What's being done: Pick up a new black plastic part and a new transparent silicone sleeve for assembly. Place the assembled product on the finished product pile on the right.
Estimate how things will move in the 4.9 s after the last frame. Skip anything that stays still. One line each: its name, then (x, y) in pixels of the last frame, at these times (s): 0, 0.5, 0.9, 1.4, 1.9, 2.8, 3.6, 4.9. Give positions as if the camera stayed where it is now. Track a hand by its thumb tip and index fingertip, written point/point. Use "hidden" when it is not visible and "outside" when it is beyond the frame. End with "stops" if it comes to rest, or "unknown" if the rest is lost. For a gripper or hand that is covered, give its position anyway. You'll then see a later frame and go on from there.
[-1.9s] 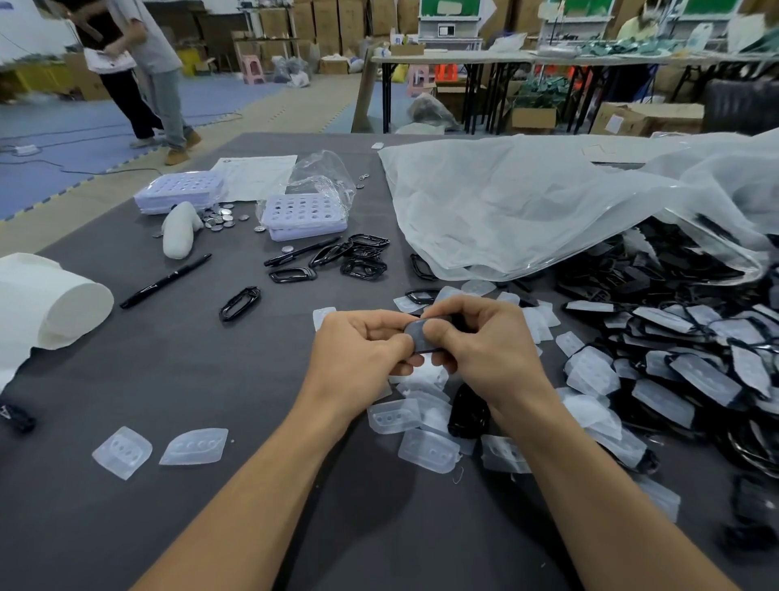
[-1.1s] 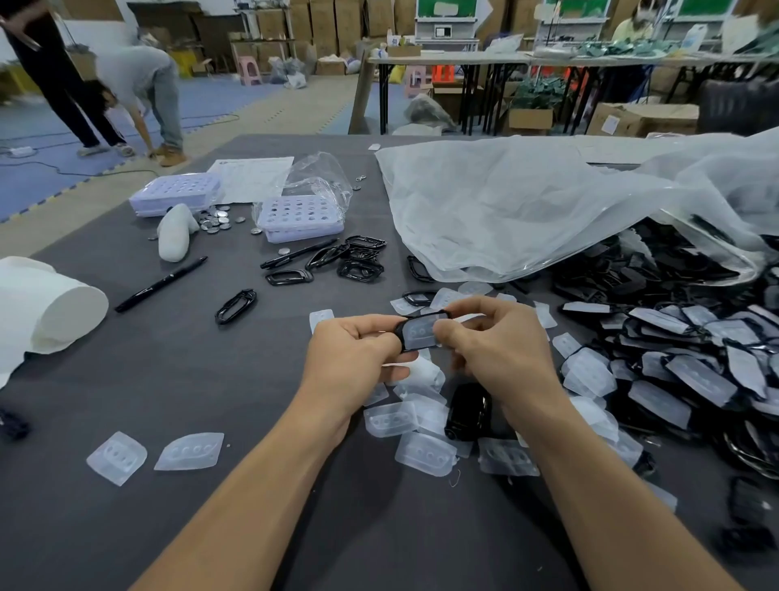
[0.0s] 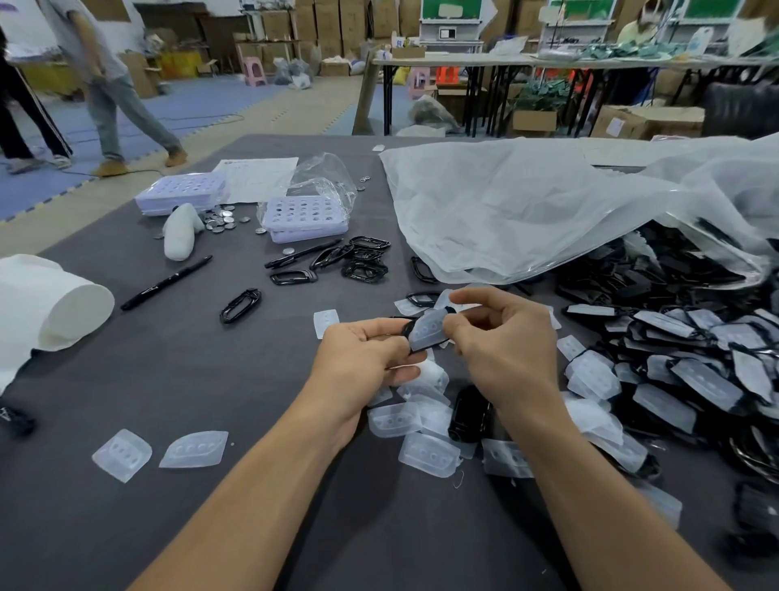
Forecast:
left hand: (406, 346)/(417, 329) (411, 347)/(426, 330) (413, 331)/(414, 324) (398, 346)/(414, 331) (405, 339)/(412, 327) (396, 329)/(413, 330) (405, 341)/(423, 339) (421, 337)/(424, 318)
right hand: (446, 317)/(447, 300) (434, 322)/(444, 308) (435, 324)/(444, 312) (428, 330)/(429, 332) (430, 325)/(432, 327) (428, 334)/(415, 330) (446, 344)/(424, 333) (574, 322)/(546, 302)

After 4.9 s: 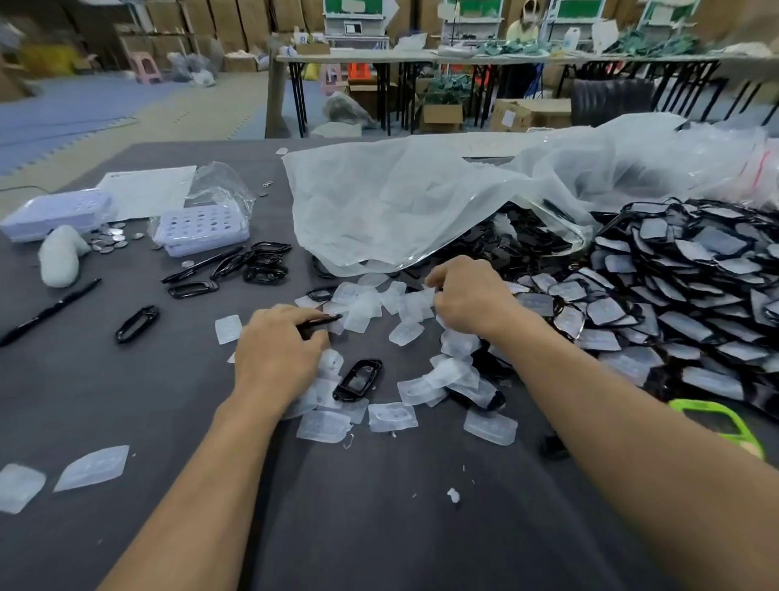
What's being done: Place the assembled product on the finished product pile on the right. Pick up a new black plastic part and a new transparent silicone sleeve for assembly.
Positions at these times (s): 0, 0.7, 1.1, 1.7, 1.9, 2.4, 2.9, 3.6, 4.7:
black plastic key fob frame: (136, 324) (136, 324) (146, 319) (268, 308) (273, 303) (275, 308) (274, 315) (276, 317) (286, 308)
left hand: (322, 327)/(324, 310) (301, 331)/(304, 284) (156, 327)/(158, 311) (264, 308)/(268, 302) (267, 304)/(273, 298) (267, 305)/(276, 303) (272, 307)/(279, 303) (282, 310)/(287, 302) (284, 323)/(281, 297)
right hand: (448, 296)/(427, 283) (392, 282)/(373, 282) (316, 312)/(310, 310) (302, 319)/(293, 306) (306, 313)/(302, 307) (302, 328)/(283, 310) (304, 334)/(296, 316) (312, 311)/(302, 308) (305, 306)/(301, 304)

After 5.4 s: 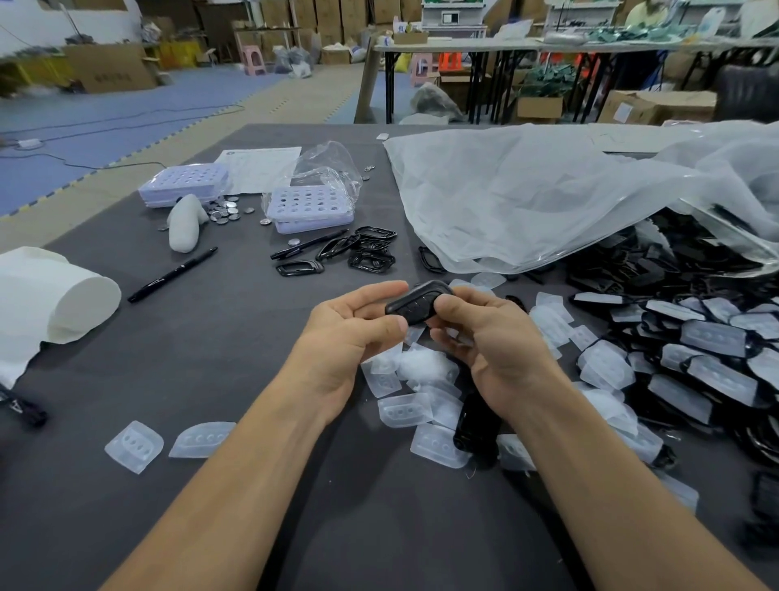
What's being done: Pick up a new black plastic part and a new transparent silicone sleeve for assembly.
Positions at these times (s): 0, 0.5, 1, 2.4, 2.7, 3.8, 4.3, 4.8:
black plastic key fob frame: (417, 303) (417, 296) (350, 306) (415, 330) (416, 327) (416, 324) (411, 318) (413, 315)
black plastic button insert: (417, 305) (417, 298) (351, 307) hidden hidden hidden hidden hidden
left hand: (405, 330)/(409, 290) (397, 304)/(396, 303) (350, 317)/(361, 308) (425, 322)/(433, 307) (421, 325)/(437, 310) (408, 321)/(419, 304) (392, 317)/(405, 305) (389, 310)/(403, 305)
right hand: (429, 304)/(431, 302) (428, 303)/(425, 300) (404, 334)/(389, 324) (414, 306)/(417, 320) (414, 303)/(422, 318) (418, 315)/(410, 307) (419, 318)/(411, 313) (421, 304)/(415, 295)

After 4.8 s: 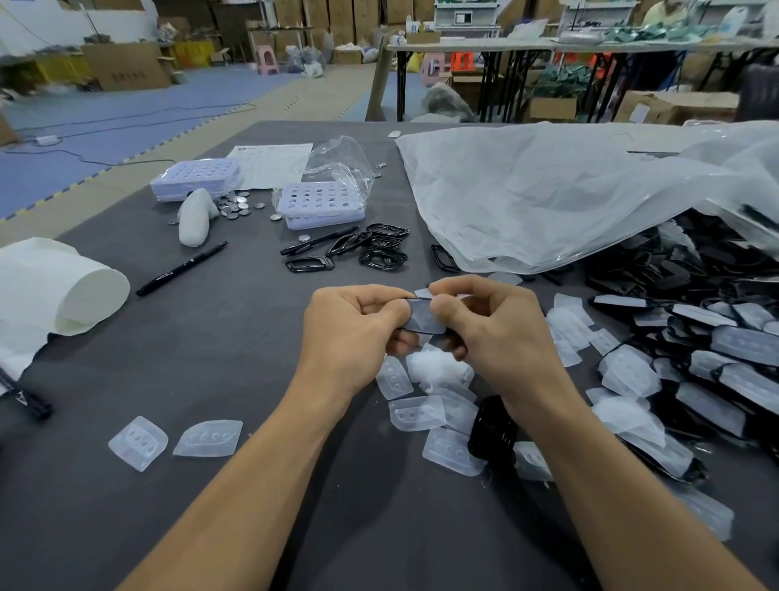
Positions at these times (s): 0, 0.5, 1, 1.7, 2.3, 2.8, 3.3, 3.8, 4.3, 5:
left hand: (400, 309)/(415, 304) (415, 328)/(432, 315) (415, 331)/(439, 316) (400, 343)/(438, 322) (400, 332)/(427, 316) (402, 324)/(422, 314) (403, 319)/(420, 308) (396, 313)/(421, 297) (405, 316)/(428, 303) (403, 313)/(419, 324)
right hand: (434, 303)/(429, 294) (450, 314)/(437, 305) (441, 316)/(438, 317) (452, 307)/(436, 306) (432, 327)/(425, 308) (446, 330)/(423, 303) (437, 337)/(429, 295) (439, 321)/(426, 286) (437, 308)/(425, 303) (451, 311)/(431, 299)

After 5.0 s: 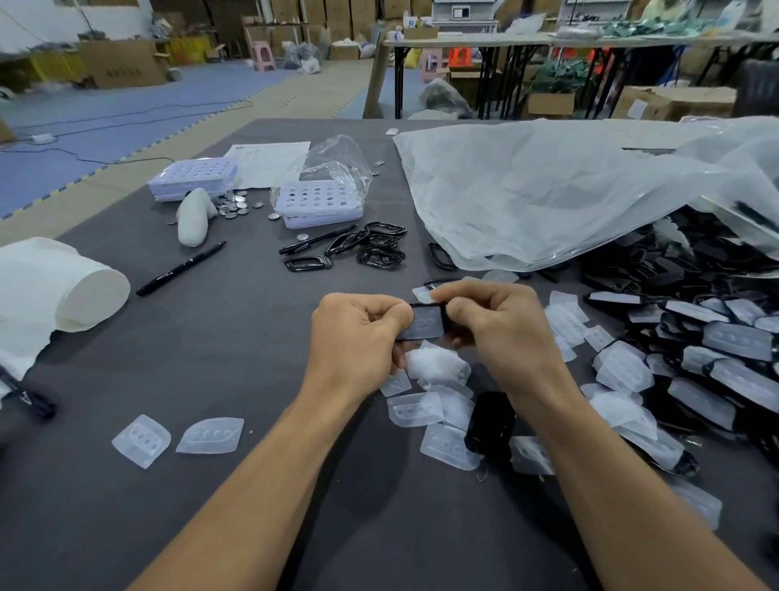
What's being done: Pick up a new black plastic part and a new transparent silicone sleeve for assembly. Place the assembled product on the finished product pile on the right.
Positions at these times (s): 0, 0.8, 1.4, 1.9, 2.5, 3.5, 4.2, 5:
black plastic key fob frame: (425, 320) (714, 343) (734, 351) stops
translucent silicone sleeve: (421, 322) (709, 340) (730, 348) stops
black plastic key fob frame: hidden hidden hidden hidden (435, 313) (415, 313) (421, 319) (428, 310)
left hand: (401, 310)/(417, 322) (492, 342)/(505, 335) (482, 324)/(494, 337) (498, 329)/(495, 331) (439, 324)/(457, 302) (427, 306)/(430, 280) (407, 305)/(421, 284) (422, 313)/(433, 304)
right hand: (448, 309)/(428, 297) (725, 351)/(695, 332) (554, 299)/(525, 291) (519, 279)/(502, 273) (471, 317)/(458, 312) (571, 273)/(558, 267) (487, 278)/(464, 281) (458, 328)/(451, 303)

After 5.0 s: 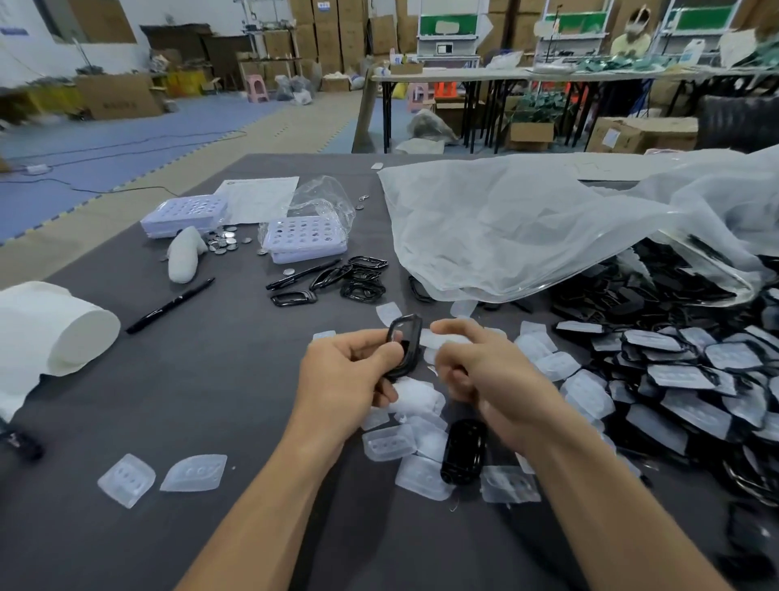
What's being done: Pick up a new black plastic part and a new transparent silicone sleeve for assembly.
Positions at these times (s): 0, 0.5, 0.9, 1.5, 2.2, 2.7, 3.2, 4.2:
black plastic key fob frame: (403, 345) (417, 328) (425, 335) (441, 348) (435, 343) (434, 345) (420, 336) (419, 350)
black plastic button insert: hidden (439, 343) (445, 345) (442, 347) (435, 342) (434, 343) (421, 332) (419, 347)
left hand: (398, 347)/(407, 339) (404, 349)/(403, 331) (395, 346)/(414, 328) (412, 358)/(421, 346) (409, 354)/(418, 345) (429, 345)/(429, 341) (415, 336)/(413, 333) (412, 350)/(413, 341)
right hand: (433, 361)/(426, 337) (442, 356)/(431, 333) (448, 341)/(445, 338) (454, 328)/(443, 336) (460, 330)/(425, 337) (434, 350)/(427, 344) (429, 337)/(434, 341) (425, 346)/(418, 361)

